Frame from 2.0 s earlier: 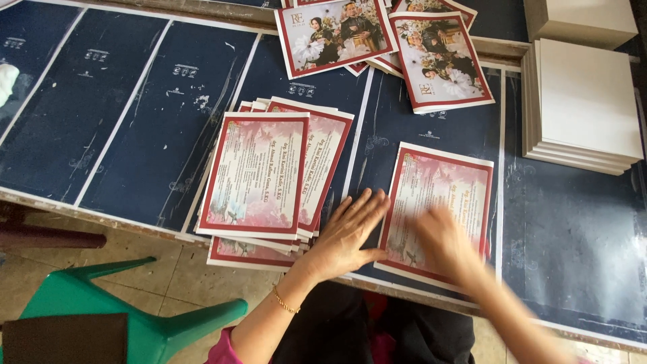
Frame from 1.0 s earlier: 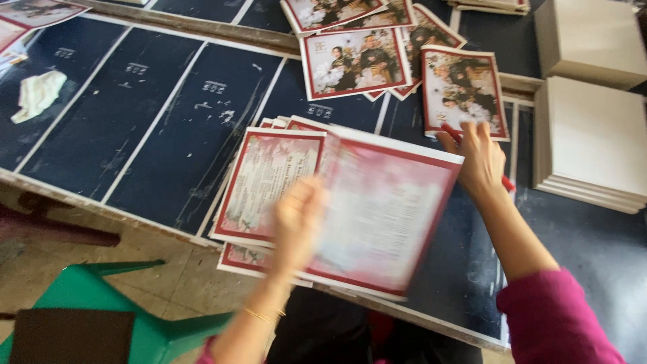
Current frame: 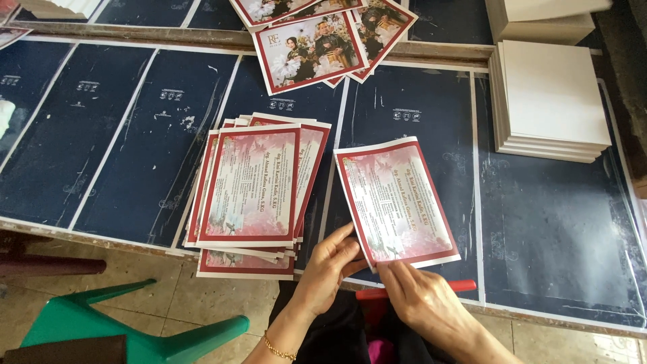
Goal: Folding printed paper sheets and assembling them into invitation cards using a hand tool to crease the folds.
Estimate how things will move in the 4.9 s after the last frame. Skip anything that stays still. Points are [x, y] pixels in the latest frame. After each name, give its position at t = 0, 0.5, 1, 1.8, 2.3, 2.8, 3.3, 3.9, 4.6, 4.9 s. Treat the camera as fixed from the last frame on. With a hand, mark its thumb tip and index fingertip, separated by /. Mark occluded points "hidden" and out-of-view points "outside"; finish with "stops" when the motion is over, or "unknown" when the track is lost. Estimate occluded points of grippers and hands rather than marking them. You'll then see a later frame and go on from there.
red stick-shaped creasing tool: [417, 290] [433, 262] [602, 217] [543, 219] [485, 271] [484, 272] [483, 269] [499, 325] [457, 260] [455, 261]
red-bordered folded invitation card: [396, 204] [415, 217] [444, 228] [444, 242] [451, 229] [439, 233] [437, 231] [458, 229] [418, 206] [417, 206]
white cardboard insert sheet: [554, 93] [554, 93] [554, 93] [444, 139] [396, 218] [391, 225] [390, 225] [410, 221] hidden hidden
left hand: [359, 242]/[365, 220] [367, 253]/[367, 222] [341, 255]/[346, 217] [370, 228]/[366, 196] [344, 253]/[343, 234] [345, 260]/[356, 227] [353, 273]/[354, 228] [368, 258]/[375, 222] [375, 253]/[375, 190] [375, 254]/[376, 193]
right hand: [393, 274]/[381, 267] [411, 270]/[426, 275] [576, 222]/[603, 245] [504, 208]/[525, 191] [432, 272]/[450, 256] [432, 269]/[439, 239] [432, 266]/[435, 238] [482, 307]/[486, 307] [412, 258]/[404, 221] [408, 258]/[406, 227]

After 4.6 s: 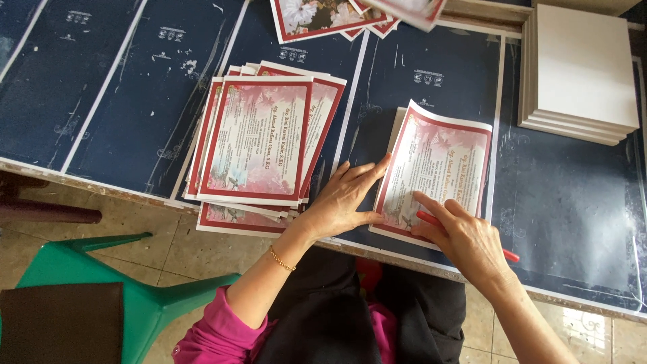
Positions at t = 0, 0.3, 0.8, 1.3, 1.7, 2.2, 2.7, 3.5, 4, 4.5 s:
red stick-shaped creasing tool: [467, 236] [465, 236] [433, 120] [490, 203] [484, 188] [478, 159] [399, 35] [433, 237] [473, 241] [630, 174]
red-bordered folded invitation card: [435, 177] [433, 177] [431, 188] [431, 185] [430, 184] [286, 128] [288, 133] [278, 129] stops
red-bordered folded invitation card: hidden hidden hidden hidden outside outside outside [427, 163] [429, 186] [451, 199]
left hand: [384, 223]/[390, 157] [384, 224]/[392, 161] [385, 227]/[380, 155] [384, 221]/[396, 182] [396, 194]/[393, 156] [250, 128]/[239, 89] [275, 130]/[260, 104] [371, 200]/[384, 188] [379, 218]/[381, 206] [340, 218]/[348, 188]
right hand: [420, 230]/[416, 193] [416, 230]/[417, 199] [407, 110]/[411, 116] [456, 184]/[456, 189] [459, 167]/[466, 177] [436, 136]/[449, 123] [363, 31]/[385, 20] [409, 225]/[391, 208] [442, 235]/[449, 232] [598, 170]/[619, 184]

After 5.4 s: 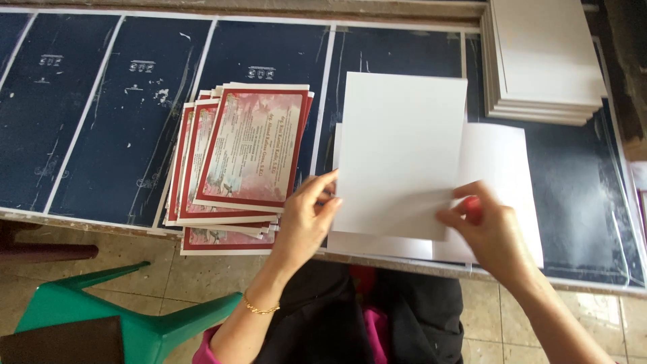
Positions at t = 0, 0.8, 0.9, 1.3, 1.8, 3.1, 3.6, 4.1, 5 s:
red stick-shaped creasing tool: [472, 210] [478, 238] [479, 237] [479, 237] [500, 325] [392, 188] [485, 153] [381, 58] [417, 236]
red-bordered folded invitation card: [437, 194] [430, 193] [430, 193] [429, 193] [441, 221] [401, 193] [419, 196] [257, 150] [246, 154]
red-bordered folded invitation card: hidden hidden hidden hidden hidden [326, 23] [326, 23] [322, 19] [387, 187]
white cardboard insert sheet: [400, 156] [385, 189] [386, 189] [383, 188] [389, 211] hidden hidden hidden hidden
left hand: [341, 202]/[340, 173] [331, 222]/[330, 184] [333, 228]/[340, 195] [339, 238]/[339, 197] [340, 251]/[347, 214] [358, 238]/[346, 174] [386, 201]/[376, 166] [238, 162]/[223, 119] [340, 207]/[359, 185]
right hand: [444, 215]/[454, 201] [429, 233]/[435, 209] [429, 231]/[431, 206] [430, 229]/[430, 206] [470, 299]/[468, 315] [369, 172]/[356, 169] [469, 134]/[465, 122] [362, 72]/[374, 49] [397, 241]/[411, 247]

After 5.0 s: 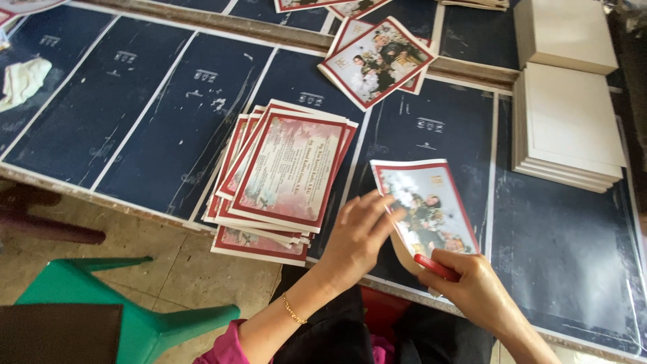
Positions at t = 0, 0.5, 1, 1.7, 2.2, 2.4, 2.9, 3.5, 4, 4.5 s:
red stick-shaped creasing tool: [441, 270] [501, 294] [450, 297] [473, 287] [622, 199] [629, 153] [535, 246] [496, 283] [496, 283] hidden
red-bordered folded invitation card: [427, 217] [440, 259] [439, 214] [440, 232] [463, 231] [463, 241] [466, 247] [471, 238] [461, 239] [458, 268]
white cardboard insert sheet: [572, 115] [572, 115] [572, 115] [572, 115] [572, 115] [569, 121] [459, 163] [426, 219] [412, 225] [408, 252]
left hand: [373, 231]/[396, 212] [381, 229]/[391, 223] [405, 234]/[415, 229] [403, 251]/[411, 238] [361, 239]/[365, 215] [362, 242]/[369, 218] [389, 215]/[390, 188] [364, 245]/[371, 220] [370, 261]/[380, 222] [360, 278]/[375, 243]
right hand: [421, 272]/[434, 280] [489, 312]/[493, 296] [432, 285]/[419, 268] [458, 268]/[477, 282] [602, 200]/[627, 216] [578, 151]/[626, 159] [513, 225]/[518, 220] [449, 275]/[466, 267] [453, 273]/[454, 248] unknown

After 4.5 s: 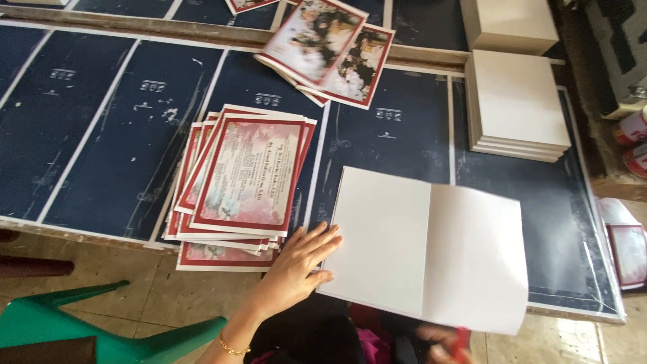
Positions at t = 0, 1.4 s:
red-bordered folded invitation card: [427, 250] [401, 211]
left hand: [334, 273]/[345, 236] [357, 252]/[355, 194]

